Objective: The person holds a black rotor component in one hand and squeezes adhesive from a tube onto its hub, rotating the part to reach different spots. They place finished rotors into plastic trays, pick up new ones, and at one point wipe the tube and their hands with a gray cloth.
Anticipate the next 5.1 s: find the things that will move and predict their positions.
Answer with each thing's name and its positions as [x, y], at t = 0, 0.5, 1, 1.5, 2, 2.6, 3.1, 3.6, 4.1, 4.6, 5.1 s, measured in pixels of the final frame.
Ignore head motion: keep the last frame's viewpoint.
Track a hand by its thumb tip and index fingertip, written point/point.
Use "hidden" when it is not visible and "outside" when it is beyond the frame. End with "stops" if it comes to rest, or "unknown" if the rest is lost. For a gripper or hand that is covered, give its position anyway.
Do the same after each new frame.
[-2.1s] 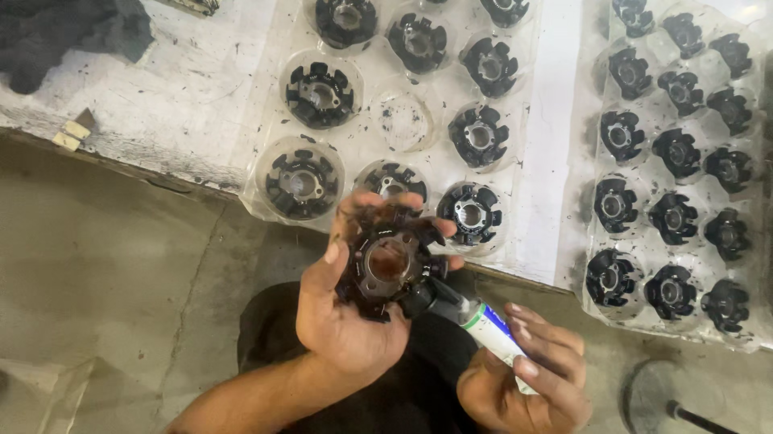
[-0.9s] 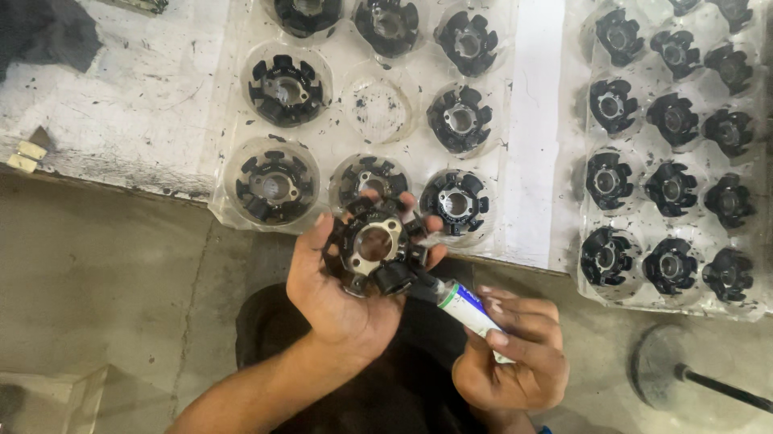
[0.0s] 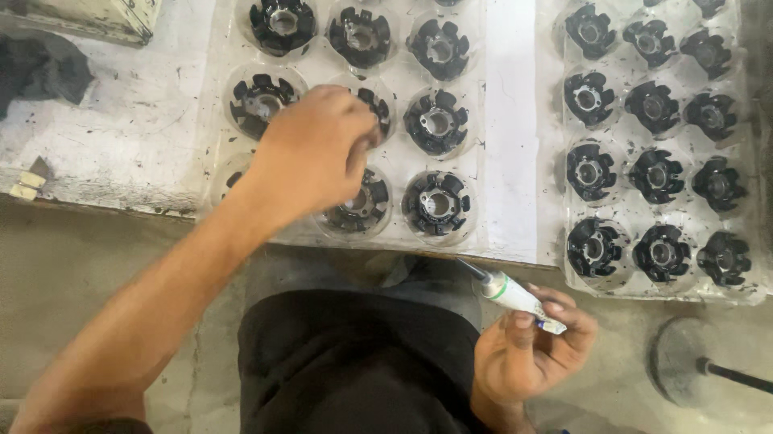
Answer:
white and blue adhesive tube: [512, 295] [496, 280] [492, 302] [453, 343] [441, 342] [448, 350] [444, 330] [443, 329] [447, 308] [512, 295] [555, 297]
black rotor with metal hub: [359, 203] [368, 250] [331, 287] [328, 305] [319, 300] [313, 307] [332, 278] [324, 278] [301, 246] [356, 216] [342, 203]
black rotor with metal hub: [436, 204] [436, 204] [436, 204] [436, 204] [436, 204] [436, 204] [436, 204] [436, 204] [436, 204] [436, 204] [434, 219]
left hand: [351, 151]/[355, 152] [387, 292]/[367, 252] [321, 319]/[333, 227] [353, 316]/[372, 270] [353, 308]/[368, 265] [335, 299]/[362, 261] [306, 250]/[355, 225] [306, 247]/[353, 227] [266, 222]/[316, 195] [355, 196]/[363, 187] [460, 250]/[430, 223]
right hand: [527, 310]/[550, 309] [498, 298]/[524, 284] [501, 315]/[522, 302] [453, 347]/[492, 368] [446, 347]/[467, 364] [452, 358]/[470, 377] [447, 333]/[482, 353] [450, 330]/[478, 351] [453, 316]/[485, 326] [518, 308]/[551, 314] [568, 315]/[591, 308]

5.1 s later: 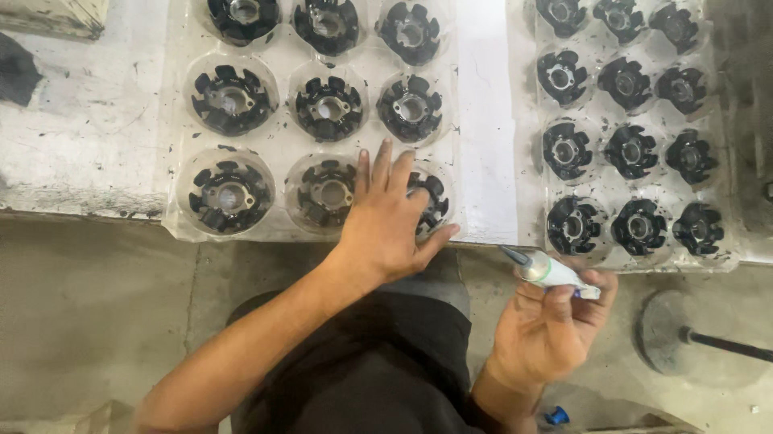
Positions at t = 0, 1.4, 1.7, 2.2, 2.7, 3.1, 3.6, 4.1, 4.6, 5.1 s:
white and blue adhesive tube: [550, 271] [460, 288] [447, 295] [449, 318] [449, 316] [449, 320] [452, 323] [446, 317] [448, 310] [449, 310]
black rotor with metal hub: [423, 200] [346, 211] [358, 222] [342, 231] [346, 234] [348, 234] [347, 241] [346, 246] [351, 246] [356, 247]
left hand: [451, 230]/[419, 204] [290, 170]/[352, 159] [303, 180]/[372, 176] [325, 246]/[370, 223] [335, 253]/[377, 225] [333, 248]/[375, 225] [314, 236]/[366, 224] [294, 224]/[343, 196] [310, 228]/[354, 206] [312, 223]/[360, 206]
right hand: [564, 288]/[586, 280] [456, 298]/[496, 299] [447, 297]/[484, 309] [456, 322]/[484, 341] [456, 315]/[479, 332] [458, 318]/[477, 336] [453, 322]/[477, 339] [453, 317]/[483, 334] [452, 316]/[472, 337] [455, 314]/[471, 335]

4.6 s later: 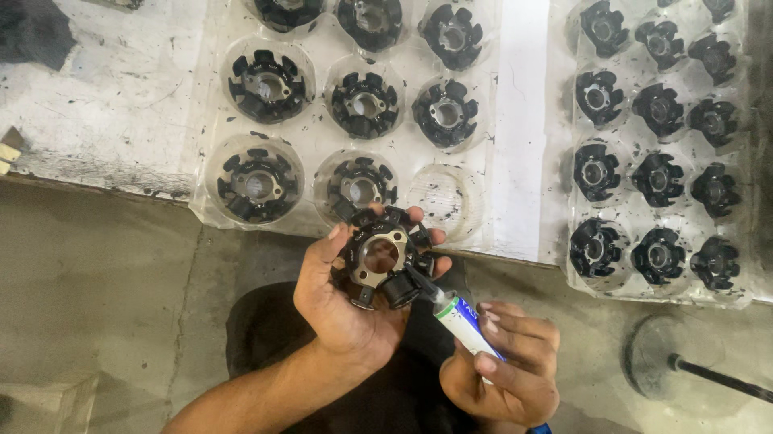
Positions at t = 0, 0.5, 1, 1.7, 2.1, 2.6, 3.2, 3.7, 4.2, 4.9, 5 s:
white and blue adhesive tube: [463, 324] [463, 324] [564, 345] [556, 333] [548, 325] [527, 310] [517, 257] [468, 272] [485, 325] [473, 327] [474, 329]
black rotor with metal hub: [380, 256] [383, 256] [426, 181] [450, 205] stops
black rotor with metal hub: [446, 112] [446, 112] [446, 112] [446, 112] [446, 112] [440, 111] [461, 256] [430, 227] [421, 252] stops
left hand: [334, 229]/[379, 211] [336, 223]/[385, 211] [408, 131]/[417, 128] [436, 150]/[441, 154] [451, 151]/[455, 146] [454, 142]/[429, 119] [463, 272]/[442, 221] [397, 236]/[429, 172] [397, 269]/[439, 232] [398, 273]/[442, 240] [394, 266]/[442, 236]
right hand: [465, 329]/[485, 354] [467, 328]/[485, 352] [570, 354]/[604, 377] [565, 340]/[590, 356] [555, 334]/[579, 346] [530, 320]/[555, 329] [536, 272]/[541, 255] [484, 288]/[492, 277] [481, 329]/[515, 339] [477, 332]/[497, 348] [480, 337]/[497, 348]

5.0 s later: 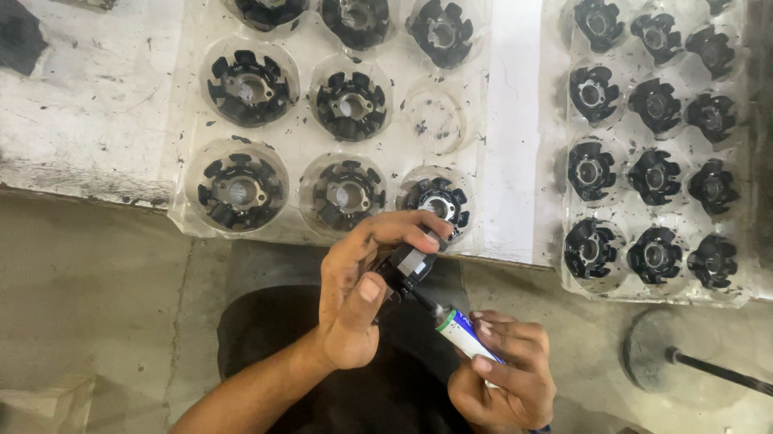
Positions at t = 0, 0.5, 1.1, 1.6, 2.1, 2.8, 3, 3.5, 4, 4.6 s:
white and blue adhesive tube: [463, 335] [464, 334] [469, 333] [464, 321] [465, 322] [517, 313] [491, 315] [497, 298] [484, 278] [428, 345]
black rotor with metal hub: [405, 264] [401, 259] [390, 258] [391, 262] [386, 260] [388, 147] [431, 92] [440, 118] stops
black rotor with metal hub: [269, 6] [269, 6] [269, 6] [269, 6] [269, 6] [269, 6] [269, 6] [291, 42] [315, 81] [343, 247]
left hand: [370, 280]/[425, 245] [374, 265]/[419, 241] [345, 242]/[383, 207] [350, 239]/[395, 224] [346, 238]/[392, 226] [345, 99]/[390, 112] [424, 39]/[425, 45] outside [288, 94]/[288, 108] [278, 225]/[351, 184]
right hand: [469, 342]/[484, 355] [471, 329]/[488, 353] [471, 323]/[495, 348] [471, 316]/[485, 338] [473, 318]/[489, 342] [516, 321]/[545, 336] [488, 322]/[518, 332] [497, 307]/[520, 319] [479, 295]/[506, 287] [418, 345]/[456, 368]

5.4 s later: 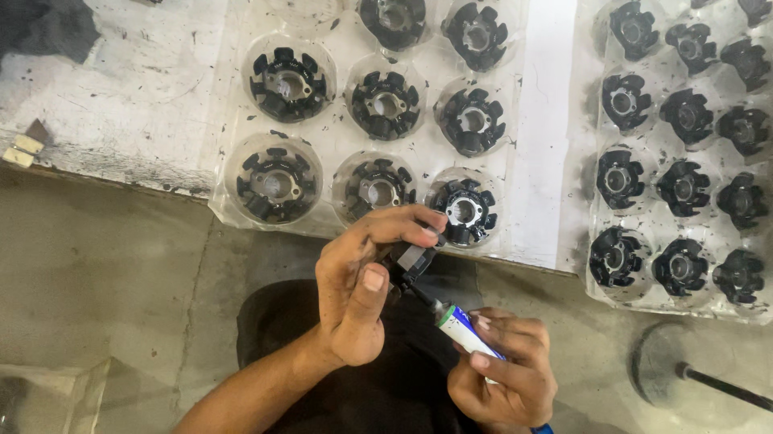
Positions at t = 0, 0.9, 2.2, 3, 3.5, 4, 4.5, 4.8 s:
white and blue adhesive tube: [463, 332] [471, 337] [481, 318] [481, 308] [479, 308] [505, 282] [488, 245] [473, 255]
black rotor with metal hub: [405, 259] [400, 262] [409, 252] outside stops
black rotor with metal hub: outside outside outside outside outside [404, 157] [437, 255] [418, 247]
left hand: [376, 265]/[422, 237] [351, 246]/[393, 219] [358, 215]/[409, 207] outside outside [371, 143]/[384, 153] [430, 284]/[395, 187] [373, 247]/[403, 183]
right hand: [473, 340]/[480, 352] [474, 331]/[495, 356] [479, 317]/[503, 337] [476, 311]/[505, 323] [472, 312]/[498, 321] [513, 297]/[531, 288] [494, 260]/[507, 242] [479, 269]/[497, 254]

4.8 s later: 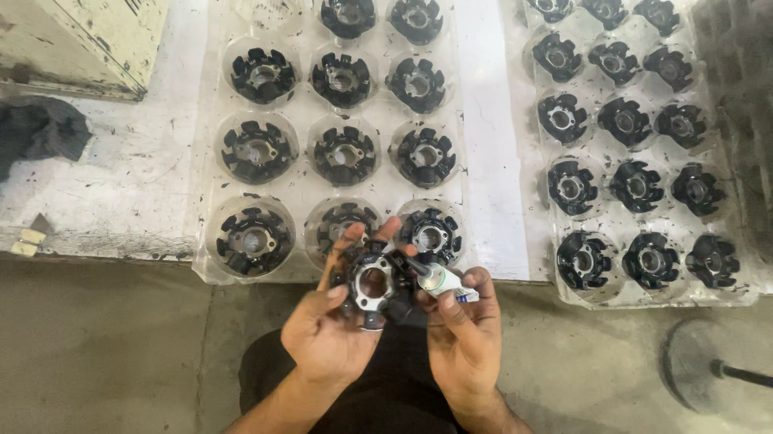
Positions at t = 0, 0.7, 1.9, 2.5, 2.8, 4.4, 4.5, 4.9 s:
white and blue adhesive tube: [442, 282] [455, 323] [442, 349] [454, 336] [447, 337] [474, 332] [478, 335] [480, 341]
black rotor with metal hub: [373, 283] [346, 279] [352, 284] [342, 281] [349, 284] hidden hidden [265, 0]
left hand: [336, 290]/[363, 227] [308, 273]/[351, 225] [348, 296]/[376, 267] [305, 275]/[341, 245] [315, 273]/[351, 247] unknown
right hand: [449, 295]/[465, 277] [453, 334]/[486, 328] [457, 352]/[460, 361] [448, 331]/[478, 346] [447, 328]/[468, 346] [472, 335]/[497, 344] [474, 339]/[502, 349] [480, 349]/[507, 357]

